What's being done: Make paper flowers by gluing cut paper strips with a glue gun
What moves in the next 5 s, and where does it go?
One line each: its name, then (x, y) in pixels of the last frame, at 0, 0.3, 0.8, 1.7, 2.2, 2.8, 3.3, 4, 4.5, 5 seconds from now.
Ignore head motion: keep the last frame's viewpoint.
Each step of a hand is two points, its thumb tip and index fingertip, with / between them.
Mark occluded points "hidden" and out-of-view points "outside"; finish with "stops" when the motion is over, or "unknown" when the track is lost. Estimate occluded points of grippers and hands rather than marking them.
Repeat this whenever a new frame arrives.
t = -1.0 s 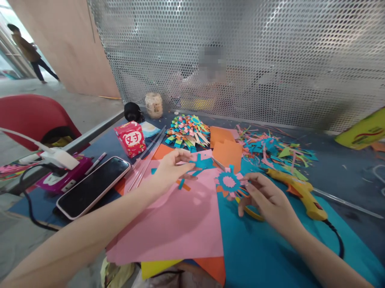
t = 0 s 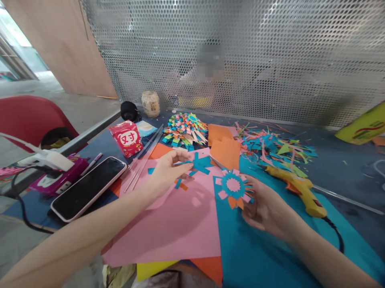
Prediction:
blue, pink and orange paper flower: (233, 186) (232, 196) (242, 201) (240, 205) (238, 200) (232, 196) (247, 203) (230, 223) (229, 223) (230, 216)
short blue paper strip: (200, 167) (201, 170) (209, 185) (206, 189) (204, 185) (204, 187) (207, 200) (207, 212) (206, 210) (205, 208)
left hand: (194, 164)/(189, 159) (197, 168)/(192, 163) (211, 191)/(204, 181) (213, 194)/(205, 185) (213, 189)/(205, 181) (214, 191)/(207, 184) (203, 173)/(205, 171) (220, 224)/(223, 197) (221, 216)/(221, 196) (219, 200)/(219, 191)
right hand: (242, 179)/(234, 178) (228, 199)/(232, 188) (235, 205)/(241, 196) (233, 207)/(236, 184) (231, 202)/(235, 182) (230, 202)/(236, 180) (243, 203)/(242, 195) (239, 241)/(235, 236) (240, 247)/(230, 249) (241, 223)/(229, 221)

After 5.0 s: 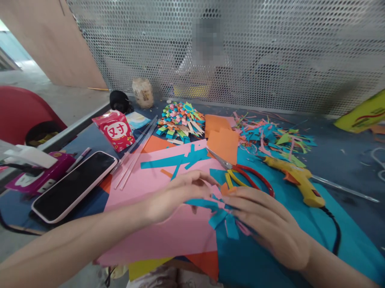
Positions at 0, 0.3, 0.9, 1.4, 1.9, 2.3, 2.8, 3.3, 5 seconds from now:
blue, pink and orange paper flower: (227, 211) (230, 182) (226, 184) (222, 185) (223, 184) (230, 181) (222, 198) (205, 166) (202, 159)
yellow hot glue gun: (297, 178) (297, 178) (297, 178) (297, 178) (297, 178) (297, 178) (297, 178) (297, 178) (307, 169)
short blue paper strip: (201, 203) (208, 169) (199, 175) (197, 178) (196, 177) (206, 164) (201, 215) (199, 193) (205, 185)
left hand: (215, 195)/(216, 185) (198, 162)/(203, 160) (213, 186)/(210, 164) (212, 186)/(211, 167) (214, 184)/(207, 160) (202, 160)/(197, 173) (222, 199)/(213, 183) (203, 167)/(195, 164) (200, 163)/(192, 160)
right hand: (239, 218)/(226, 216) (226, 185)/(234, 173) (223, 190)/(230, 175) (221, 191)/(228, 179) (221, 190)/(229, 178) (227, 185)/(236, 177) (234, 201)/(232, 205) (252, 185)/(257, 192) (295, 171)/(304, 178)

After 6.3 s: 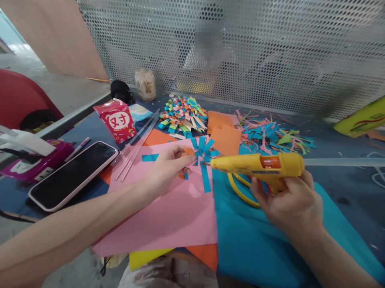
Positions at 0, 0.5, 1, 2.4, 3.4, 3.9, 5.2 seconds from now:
blue, pink and orange paper flower: (201, 154) (200, 152) (200, 153) (200, 153) (195, 147) (208, 157) (222, 171)
yellow hot glue gun: (265, 167) (266, 168) (265, 168) (259, 169) (297, 160) (296, 177) (296, 177)
short blue paper strip: (206, 178) (204, 176) (204, 177) (204, 177) (201, 168) (215, 185) (231, 180)
left hand: (199, 156)/(193, 154) (197, 154)/(191, 155) (200, 155)/(193, 153) (197, 156)/(192, 155) (194, 149)/(186, 149) (209, 160)/(197, 158) (214, 173)/(209, 165)
right hand: (253, 177)/(259, 175) (258, 177)/(261, 170) (259, 178)/(258, 172) (259, 179)/(259, 178) (286, 164)/(294, 169) (215, 190)/(223, 197) (214, 184)/(226, 203)

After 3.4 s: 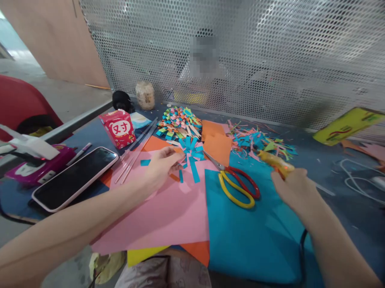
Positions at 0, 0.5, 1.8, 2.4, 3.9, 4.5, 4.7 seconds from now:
blue, pink and orange paper flower: (189, 152) (200, 161) (213, 174) (213, 174) (212, 185) (210, 190) (210, 190)
yellow hot glue gun: (278, 165) (275, 180) stops
short blue paper strip: (194, 171) (207, 186) (220, 181) (220, 180) hidden hidden hidden
left hand: (188, 154)/(181, 154) (201, 163)/(191, 161) (206, 175)/(201, 168) (205, 175)/(200, 166) (204, 164)/(204, 166) (206, 175)/(207, 173) (206, 175)/(206, 173)
right hand: (269, 169)/(277, 174) (207, 191)/(214, 198) (206, 185)/(217, 202) (213, 181)/(219, 201) (218, 187)/(222, 189) (216, 192)/(223, 196) (217, 192)/(223, 195)

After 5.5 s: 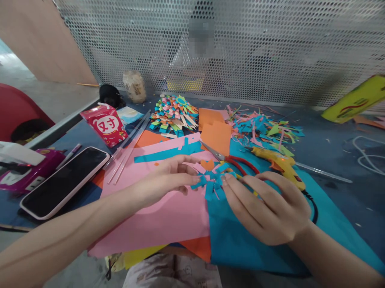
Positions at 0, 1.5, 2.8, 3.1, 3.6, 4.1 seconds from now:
blue, pink and orange paper flower: (212, 179) (208, 181) (209, 181) (210, 180) (211, 177) (209, 191)
left hand: (202, 179)/(201, 165) (202, 184)/(202, 165) (198, 165)/(199, 162) (198, 164)/(199, 162) (205, 178)/(198, 152) (201, 187)/(201, 167)
right hand: (230, 196)/(214, 195) (218, 212)/(216, 200) (215, 181)/(224, 183) (217, 181)/(224, 183) (217, 179)/(222, 183) (243, 168)/(239, 173)

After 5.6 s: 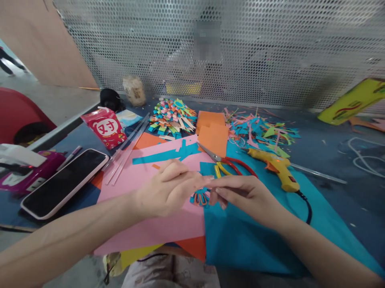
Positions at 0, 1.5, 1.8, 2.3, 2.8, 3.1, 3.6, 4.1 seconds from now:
blue, pink and orange paper flower: (201, 194) (205, 178) (205, 168) (199, 160) (207, 174) (208, 178) (205, 182) (206, 185)
left hand: (194, 183)/(205, 182) (196, 185)/(210, 173) (190, 167)/(199, 146) (195, 163)/(184, 144) (201, 176)/(195, 154) (200, 179)/(197, 156) (198, 176)/(195, 150) (189, 170)/(197, 149)
right hand: (215, 189)/(201, 187) (218, 178)/(206, 174) (224, 166)/(217, 154) (215, 169)/(212, 157) (215, 172)/(214, 167) (220, 168)/(218, 173) (216, 172)/(215, 180) (214, 174)/(214, 181)

